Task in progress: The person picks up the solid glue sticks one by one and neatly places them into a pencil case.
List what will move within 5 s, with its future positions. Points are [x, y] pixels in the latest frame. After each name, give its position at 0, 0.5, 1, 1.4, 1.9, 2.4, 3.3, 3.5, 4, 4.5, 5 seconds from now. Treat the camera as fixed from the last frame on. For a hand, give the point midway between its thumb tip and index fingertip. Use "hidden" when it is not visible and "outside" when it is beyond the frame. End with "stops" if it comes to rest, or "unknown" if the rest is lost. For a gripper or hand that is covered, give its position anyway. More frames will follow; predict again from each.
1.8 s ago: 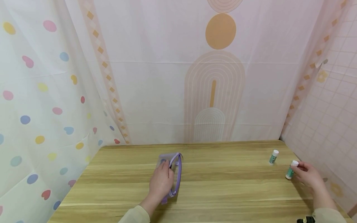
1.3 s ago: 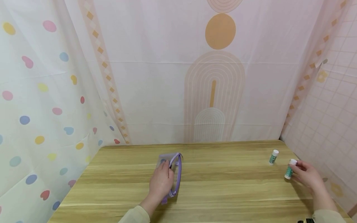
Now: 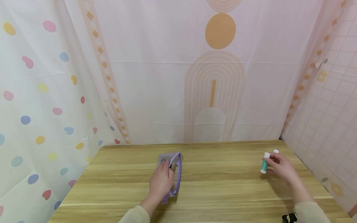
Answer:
green and white glue stick: [265, 164] [253, 164] [243, 164] [233, 163] [219, 164] [207, 165] [195, 168] [193, 167] [186, 168] [180, 170] [178, 171]
right hand: [256, 158] [244, 158] [234, 157] [224, 157] [210, 158] [199, 158] [186, 160] [184, 161] [177, 162] [171, 164] [170, 164]

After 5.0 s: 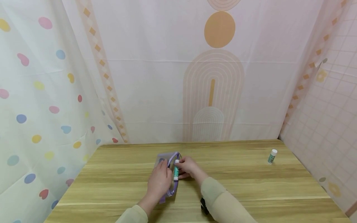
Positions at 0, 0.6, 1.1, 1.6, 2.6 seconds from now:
right hand: [168, 164] [168, 164] [168, 164] [168, 164] [175, 160]

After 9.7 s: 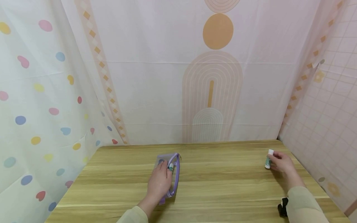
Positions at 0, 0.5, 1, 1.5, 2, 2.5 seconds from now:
green and white glue stick: [269, 159] [263, 159] [254, 157] [241, 158] [228, 160] hidden
right hand: [261, 153] [255, 152] [245, 152] [232, 153] [219, 155] unknown

